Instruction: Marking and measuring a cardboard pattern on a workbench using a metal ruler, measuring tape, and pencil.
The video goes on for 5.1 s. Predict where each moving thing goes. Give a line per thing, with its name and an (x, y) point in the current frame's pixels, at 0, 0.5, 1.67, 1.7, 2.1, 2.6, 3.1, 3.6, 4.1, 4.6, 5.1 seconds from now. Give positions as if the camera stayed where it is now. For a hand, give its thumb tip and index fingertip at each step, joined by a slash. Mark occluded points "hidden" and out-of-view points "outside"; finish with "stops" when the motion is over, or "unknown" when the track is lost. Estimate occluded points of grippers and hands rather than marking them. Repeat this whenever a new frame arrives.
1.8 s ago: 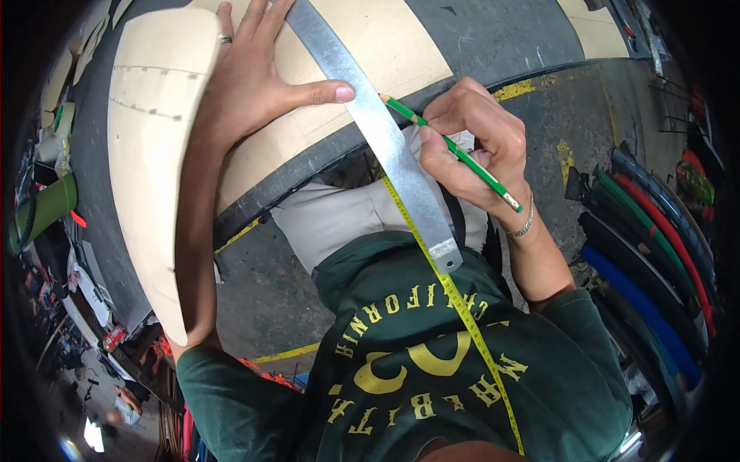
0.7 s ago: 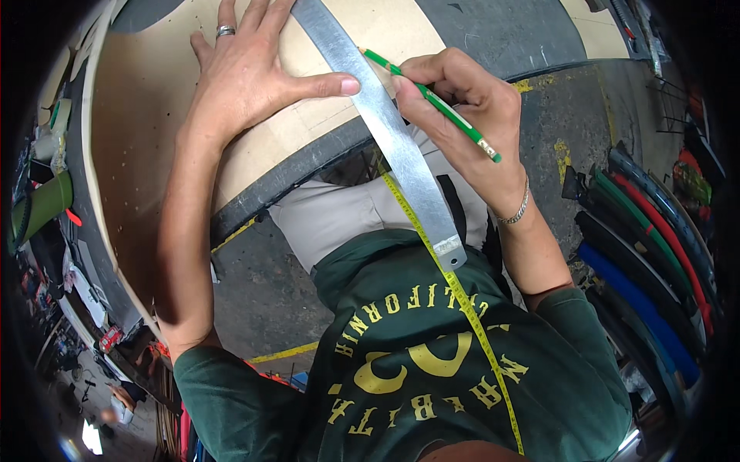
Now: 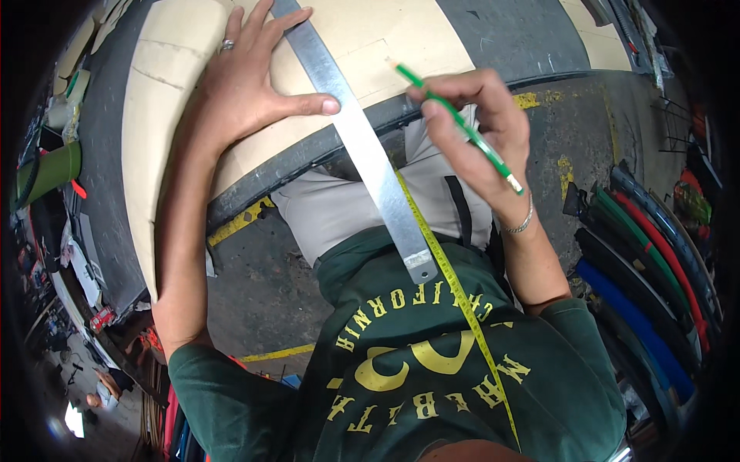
green pencil: (460, 121) (448, 145) (418, 119) (415, 115) (444, 105) (417, 55) (419, 66) (424, 89) (424, 97) (429, 95) (428, 106)
long metal ruler: (356, 134) (374, 123) (370, 123) (369, 122) (374, 118) (249, 145) (252, 166) (251, 174) stops
left hand: (335, 112)/(301, 14) (347, 103)/(308, 11) (351, 103)/(314, 11) (352, 103)/(314, 11) (355, 101)/(316, 11) (280, 74)/(240, 35) (293, 90)/(255, 17) (319, 92)/(273, 10) (318, 94)/(265, 17) unknown
right hand: (431, 105)/(437, 88) (419, 128)/(432, 126) (393, 110)/(398, 103) (391, 105)/(395, 98) (405, 90)/(410, 83) (371, 49)/(367, 36) (361, 67)/(370, 58) (365, 93)/(379, 92) (369, 96)/(384, 98) (370, 97)/(385, 99) (367, 100)/(377, 102)

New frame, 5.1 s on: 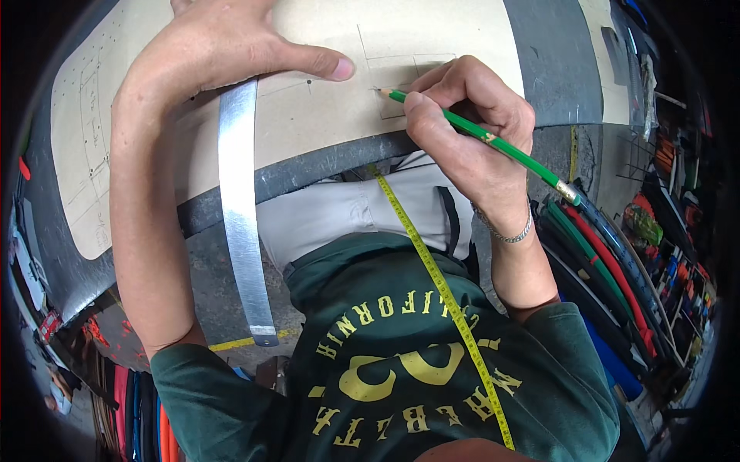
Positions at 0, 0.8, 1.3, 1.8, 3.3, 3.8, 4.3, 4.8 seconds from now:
green pencil: (484, 135) (491, 158) (487, 161) (506, 125) (506, 109) (516, 112) (513, 132) (525, 129)
right hand: (414, 107)/(426, 113) (424, 135)/(442, 140) (421, 137)/(438, 140) (432, 96)/(448, 102) (445, 75)/(456, 86) (455, 87)/(470, 97) (451, 103)/(462, 109) (463, 105)/(476, 112)

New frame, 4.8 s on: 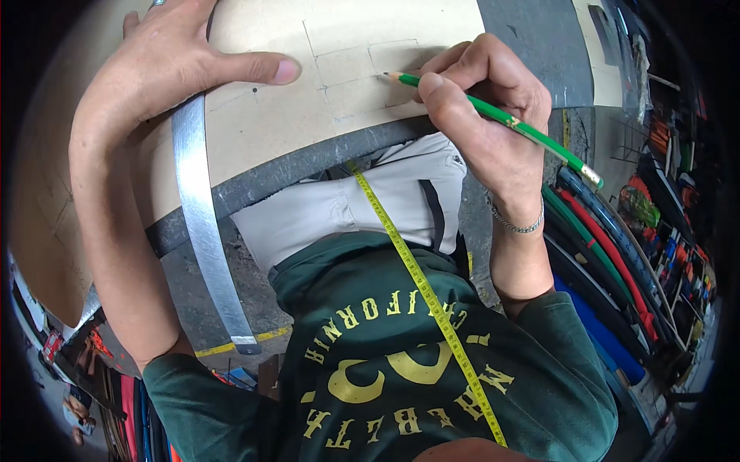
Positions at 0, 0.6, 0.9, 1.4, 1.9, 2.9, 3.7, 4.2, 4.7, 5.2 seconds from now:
green pencil: (501, 117) (496, 148) (513, 123) (466, 92) (477, 113) (504, 131) (514, 117) (501, 92) (520, 75) (478, 107)
right hand: (429, 95)/(444, 102) (430, 120)/(444, 125) (448, 94)/(457, 84) (384, 72)/(403, 81) (397, 89)/(414, 97) (435, 97)/(450, 106) (434, 88)/(448, 94) (421, 59)/(438, 72) (443, 46)/(448, 48) (395, 85)/(412, 95)

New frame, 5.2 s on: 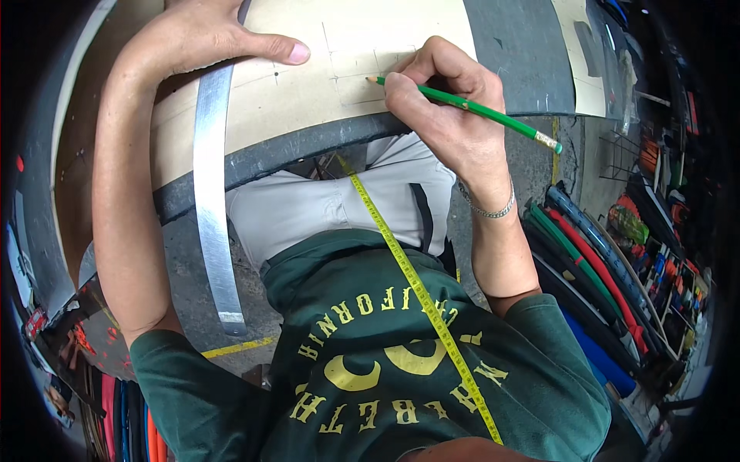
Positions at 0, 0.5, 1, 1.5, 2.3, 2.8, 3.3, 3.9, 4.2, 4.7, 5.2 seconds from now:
green pencil: (467, 105) (465, 109) (473, 107) (477, 107) (482, 109) (482, 110) (437, 87) (488, 99) (355, 233) (278, 228) (260, 210)
long metal ruler: (209, 148) (208, 149) (206, 151) (209, 150) (209, 156) (210, 122) (209, 89) (215, 77) (214, 84) (209, 91) (209, 69)
right hand: (396, 85)/(410, 93) (399, 88)/(413, 94) (405, 86)/(420, 95) (409, 83)/(423, 92) (415, 83)/(429, 93) (411, 82)/(430, 93) (391, 67)/(404, 73) (432, 66)/(434, 72) (309, 241)/(315, 233) (231, 256)/(245, 253) (216, 236)/(227, 238)

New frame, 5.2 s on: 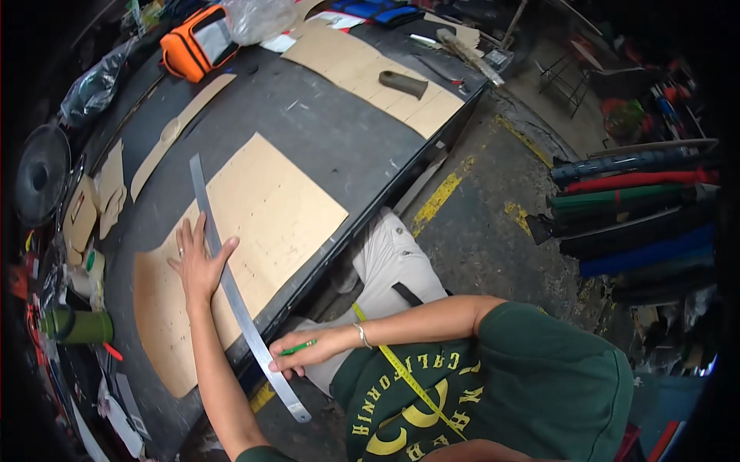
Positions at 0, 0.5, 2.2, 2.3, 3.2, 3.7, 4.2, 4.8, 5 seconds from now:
green pencil: (296, 349) (300, 347) (364, 306) (374, 294) (384, 270) (400, 246) (460, 227) (435, 284) (422, 302)
long metal ruler: (229, 286) (231, 289) (267, 248) (268, 226) (258, 198) (310, 179) (380, 129) (317, 218) (285, 267)
large tan cardboard pattern with pencil marks: (231, 252) (233, 247) (223, 221) (220, 206) (207, 162) (202, 151) (232, 229) (256, 228) (258, 223)
left hand: (239, 243)/(204, 216) (213, 263)/(199, 253) (225, 230)/(198, 227) (226, 208)/(197, 211) (222, 182)/(188, 176) (220, 163)/(184, 162) (218, 251)/(192, 213) (197, 206)/(181, 191) (175, 215)/(161, 204)
right hand: (273, 369)/(286, 373) (280, 371)/(290, 371) (322, 322)/(311, 314) (332, 306)/(326, 299) (341, 284)/(335, 277) (354, 242)/(343, 246) (430, 204)/(433, 231) (396, 273)/(408, 289) (388, 300)/(402, 314)

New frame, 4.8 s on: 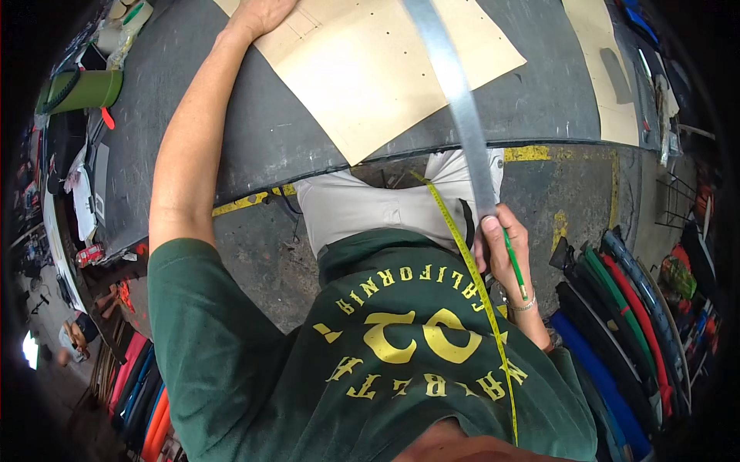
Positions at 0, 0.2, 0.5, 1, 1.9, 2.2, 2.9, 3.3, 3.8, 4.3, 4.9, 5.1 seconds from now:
green pencil: (511, 254) (485, 257) (464, 246) (473, 174) (434, 130) (434, 130) (431, 131) (432, 131) (431, 130) (447, 148) (458, 186) (440, 220)
long metal ruler: (458, 92) (380, 110) (375, 121) (375, 132) (375, 134) (374, 133) (373, 132) (373, 131) hidden hidden (366, 133) (364, 128)
large tan cardboard pattern with pencil marks: (370, 46) (375, 42) (385, 47) (385, 65) stops
left hand: outside outside (320, 45)/(302, 10) (344, 100)/(286, 28) stops
right hand: (492, 214)/(483, 232) (460, 228)/(458, 247) (433, 217)/(431, 226) (448, 149)/(449, 144) (400, 119)/(406, 116) (402, 119)/(408, 118) (402, 122)/(408, 119) (400, 121)/(407, 119) (400, 120)/(408, 119) (417, 137)/(425, 137) (431, 178)/(431, 162) (425, 227)/(423, 196)

